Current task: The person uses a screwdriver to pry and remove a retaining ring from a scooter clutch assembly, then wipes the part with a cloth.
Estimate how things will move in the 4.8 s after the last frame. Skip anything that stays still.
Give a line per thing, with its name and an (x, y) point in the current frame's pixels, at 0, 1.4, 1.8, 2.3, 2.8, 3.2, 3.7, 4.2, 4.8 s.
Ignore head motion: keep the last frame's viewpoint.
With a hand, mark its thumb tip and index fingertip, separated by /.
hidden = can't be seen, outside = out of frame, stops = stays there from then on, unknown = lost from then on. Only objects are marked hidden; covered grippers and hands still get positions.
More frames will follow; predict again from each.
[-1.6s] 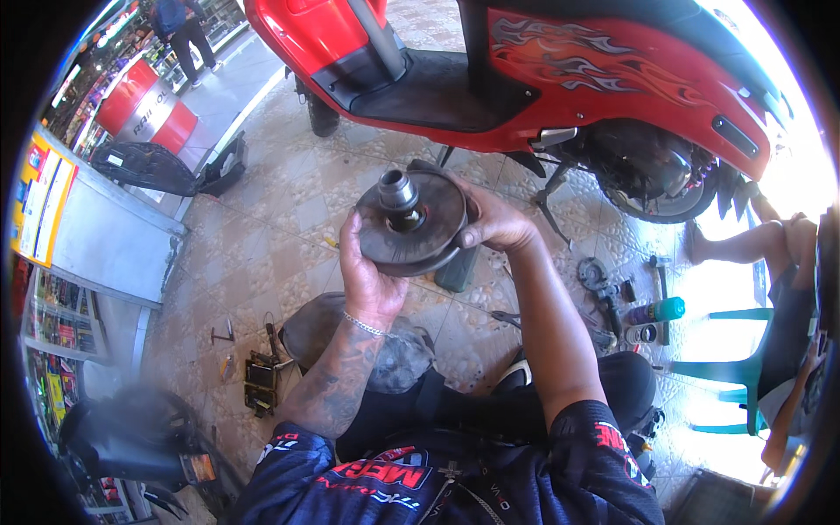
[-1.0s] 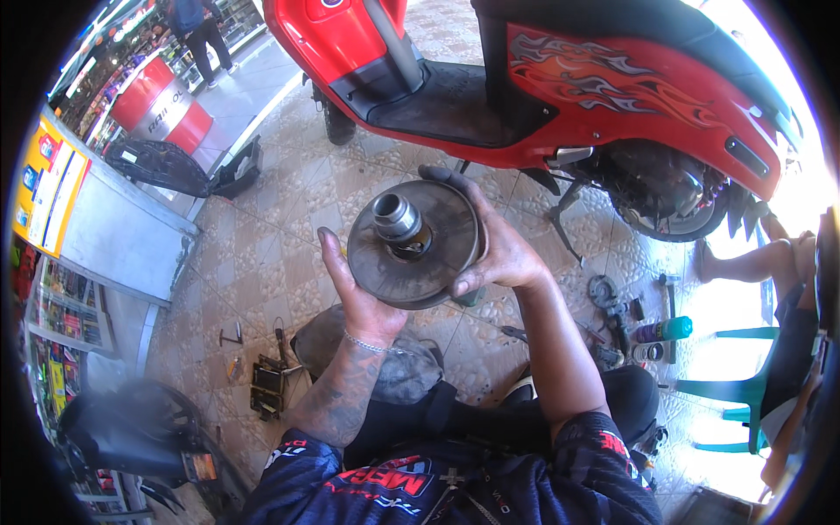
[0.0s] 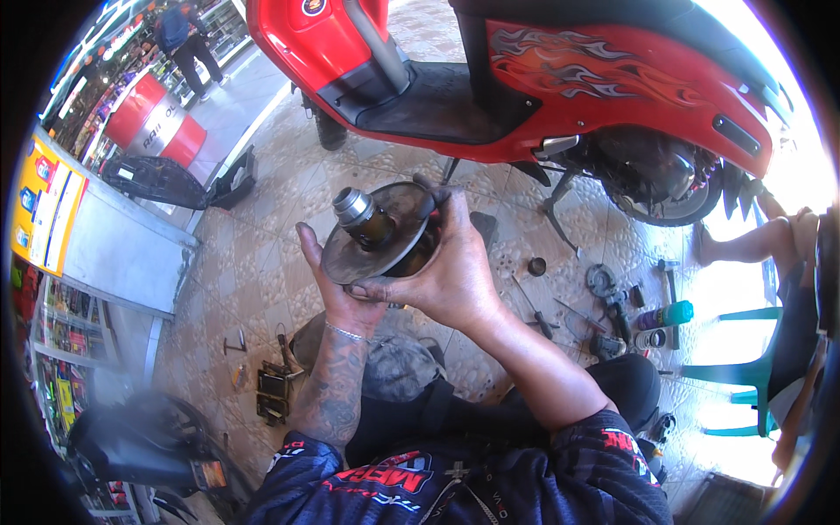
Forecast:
dark pulley half with slotted sleeve: (377, 234) (381, 212) (380, 224) (388, 233) (390, 235) (409, 251) (421, 260) (449, 265) (447, 261)
shiny pulley half with threaded shaft: (396, 249) (389, 238) (390, 249) (396, 258) (398, 262) (415, 269) (427, 274) (449, 277) (447, 273)
dark long-nose pliers: hidden hidden hidden hidden hidden hidden hidden (687, 316) (510, 284)
black cordless impact wrench: (606, 346) (606, 346) (606, 346) (606, 346) (657, 374) (617, 344) (606, 351) (606, 359) (606, 359)
left hand: (295, 232)/(365, 205) (353, 204)/(371, 201) (381, 240)/(352, 203) (372, 216)/(376, 211) (372, 225)/(365, 210) (378, 220)/(399, 220) (379, 227)/(413, 233) (396, 228)/(439, 233) (390, 227)/(437, 226)
right hand: (359, 284)/(417, 188) (552, 429)/(562, 446) (550, 436)/(569, 442) (542, 416)/(545, 418) (604, 366)/(609, 364) (613, 327)/(609, 329) (609, 325)/(609, 329) (695, 319)/(690, 298) (519, 302)/(511, 301)

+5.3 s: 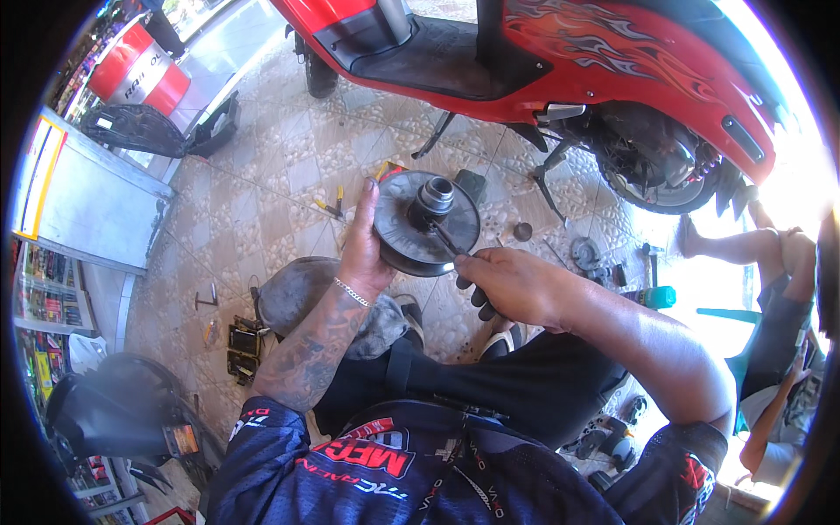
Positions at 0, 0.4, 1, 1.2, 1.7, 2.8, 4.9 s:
dark pulley half with slotted sleeve: (425, 218) (423, 218) (428, 224) (429, 225) (428, 224) (404, 218) (406, 246)
shiny pulley half with threaded shaft: (423, 231) (421, 231) (425, 237) (427, 238) (425, 237) (405, 234) (410, 254)
dark long-nose pliers: (458, 253) (453, 249) (456, 257) (458, 259) (453, 258) (619, 391) (494, 234)
left hand: (361, 180)/(413, 181) (360, 182)/(406, 181) (372, 189)/(409, 187) (374, 191)/(411, 188) (375, 192)/(408, 189) (369, 184)/(388, 188) (337, 198)/(403, 199)
right hand: (457, 264)/(470, 292) (452, 259)/(464, 281) (469, 295)/(460, 270) (455, 287)/(464, 283) (464, 297)/(461, 282) (622, 389)/(608, 395) (502, 250)/(498, 233)

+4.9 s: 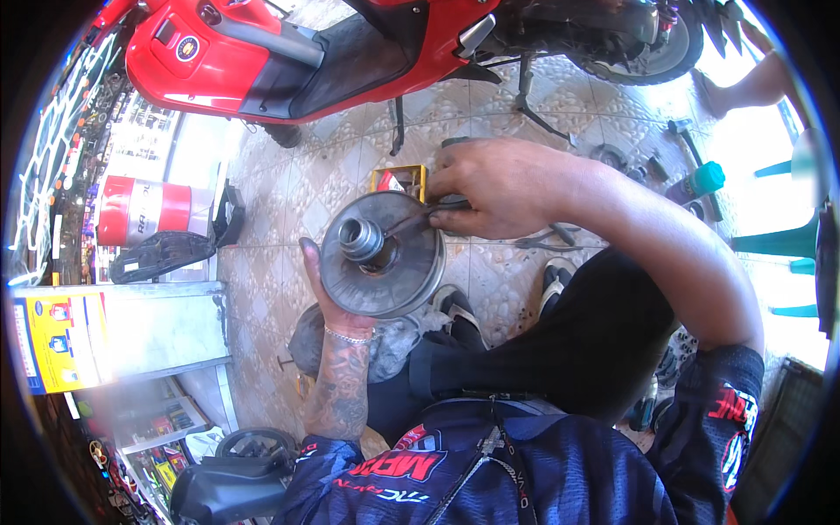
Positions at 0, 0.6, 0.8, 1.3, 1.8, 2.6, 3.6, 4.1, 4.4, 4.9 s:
dark pulley half with slotted sleeve: (378, 253) (386, 252) (390, 253) (399, 256) (390, 254) (377, 246) (402, 253) (372, 258) (358, 242) (376, 264)
shiny pulley half with threaded shaft: (386, 259) (393, 256) (395, 257) (403, 258) (396, 257) (390, 256) (403, 254) (382, 256) (369, 244) (377, 265)
dark long-nose pliers: (433, 209) (443, 212) (448, 217) (458, 214) (508, 171) (680, 320) (419, 165) (446, 193) (433, 248) (412, 223)
right hand: (444, 222)/(443, 202) (456, 224)/(460, 206) (457, 224)/(457, 204) (472, 227)/(470, 210) (529, 183)/(526, 160) (682, 313)/(676, 325) (409, 190)/(409, 201) (413, 237)/(418, 214) (376, 278)/(402, 247) (427, 242)/(437, 207)

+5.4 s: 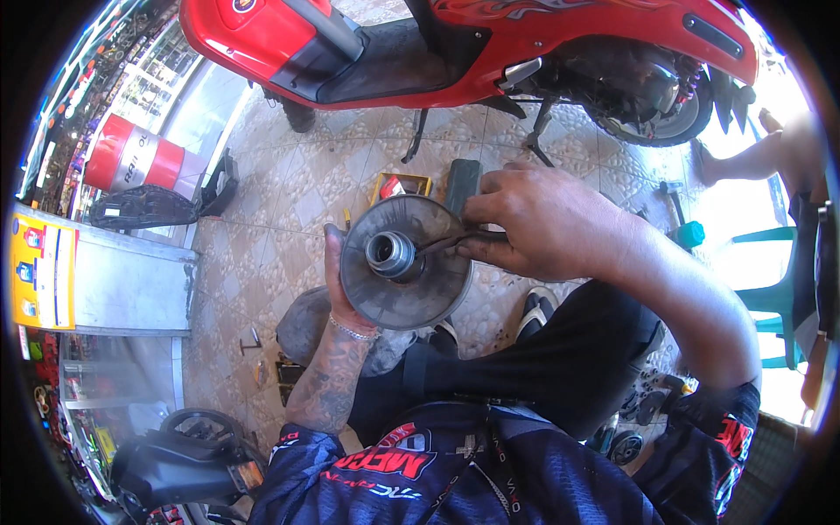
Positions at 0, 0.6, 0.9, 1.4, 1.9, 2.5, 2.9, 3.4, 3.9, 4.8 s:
dark pulley half with slotted sleeve: (404, 262) (407, 263) (408, 264) (404, 266) (367, 259) (395, 257) (402, 266) (436, 266) (437, 264) (422, 250)
shiny pulley half with threaded shaft: (406, 264) (409, 265) (409, 265) (408, 268) (379, 267) (406, 267) (410, 270) (436, 268) (437, 263) (423, 249)
dark long-nose pliers: (465, 238) (468, 236) (470, 234) (524, 210) (687, 320) (649, 359) hidden hidden hidden hidden
left hand: (315, 232)/(399, 215) (322, 231)/(398, 215) (326, 230)/(399, 215) (323, 238)/(388, 223) (316, 230)/(359, 224) (348, 218)/(391, 215) (339, 230)/(387, 226) (359, 226)/(425, 221) (352, 225)/(423, 214) (349, 236)/(398, 213)
right hand: (473, 249)/(485, 222) (476, 247)/(491, 224) (478, 248)/(490, 229) (535, 220)/(546, 206) (688, 315)/(679, 326) (650, 352)/(645, 365) (600, 389)/(601, 391) (653, 348)/(649, 343) (467, 225)/(476, 223) (461, 192)/(452, 196)

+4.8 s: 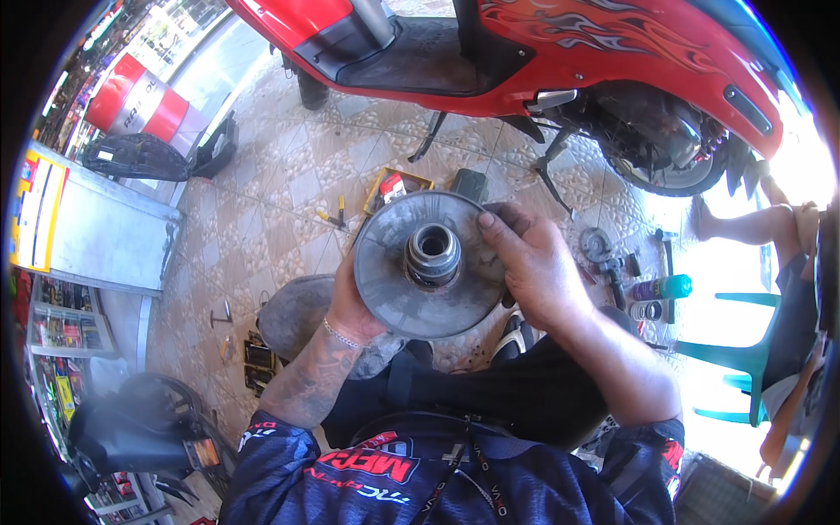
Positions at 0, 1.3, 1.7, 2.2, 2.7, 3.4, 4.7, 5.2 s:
dark pulley half with slotted sleeve: (429, 264) (434, 267) (443, 277) (474, 121) (472, 194) (456, 231) (451, 223) (451, 223)
shiny pulley half with threaded shaft: (429, 261) (418, 259) (428, 278) (433, 269) (441, 260) (429, 239) (492, 257) (470, 291)
left hand: (354, 234)/(409, 220) (419, 280)/(421, 227) (421, 281)/(421, 223) (397, 244)/(423, 229) (398, 232)/(423, 219) (388, 231)/(411, 222) (421, 251)/(405, 226) (425, 255)/(402, 223)
right hand: (483, 214)/(469, 213) (466, 202)/(460, 204) (442, 197)/(429, 194) (543, 82)/(516, 79) (491, 181)/(488, 180) (472, 231)/(475, 227) (489, 229)/(490, 232) (477, 272)/(478, 271)

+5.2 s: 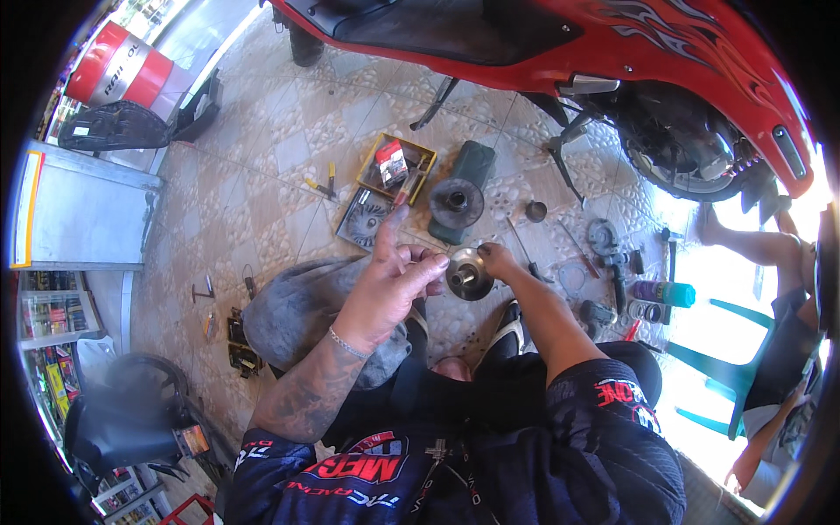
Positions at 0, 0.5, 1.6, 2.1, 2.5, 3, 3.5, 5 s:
shiny pulley half with threaded shaft: (469, 274) (460, 276) (457, 292) stops
gray cloth rag: (316, 316) (316, 316) (325, 328) (314, 340) (345, 376) (370, 288) (403, 259) (440, 250)
left hand: (437, 259)/(408, 212) (431, 260)/(399, 211) (386, 243)/(336, 194) (312, 238)/(282, 170) (323, 243)/(300, 164) (355, 200)/(359, 182) (360, 194)/(364, 191) (433, 254)/(412, 203)
right hand: (476, 253)/(477, 251) (467, 268)/(480, 265) (375, 250)/(374, 245) (250, 97)/(297, 85) (163, 53)/(220, 54) (359, 182)/(356, 140) (398, 188)/(413, 193) (490, 229)/(491, 233)

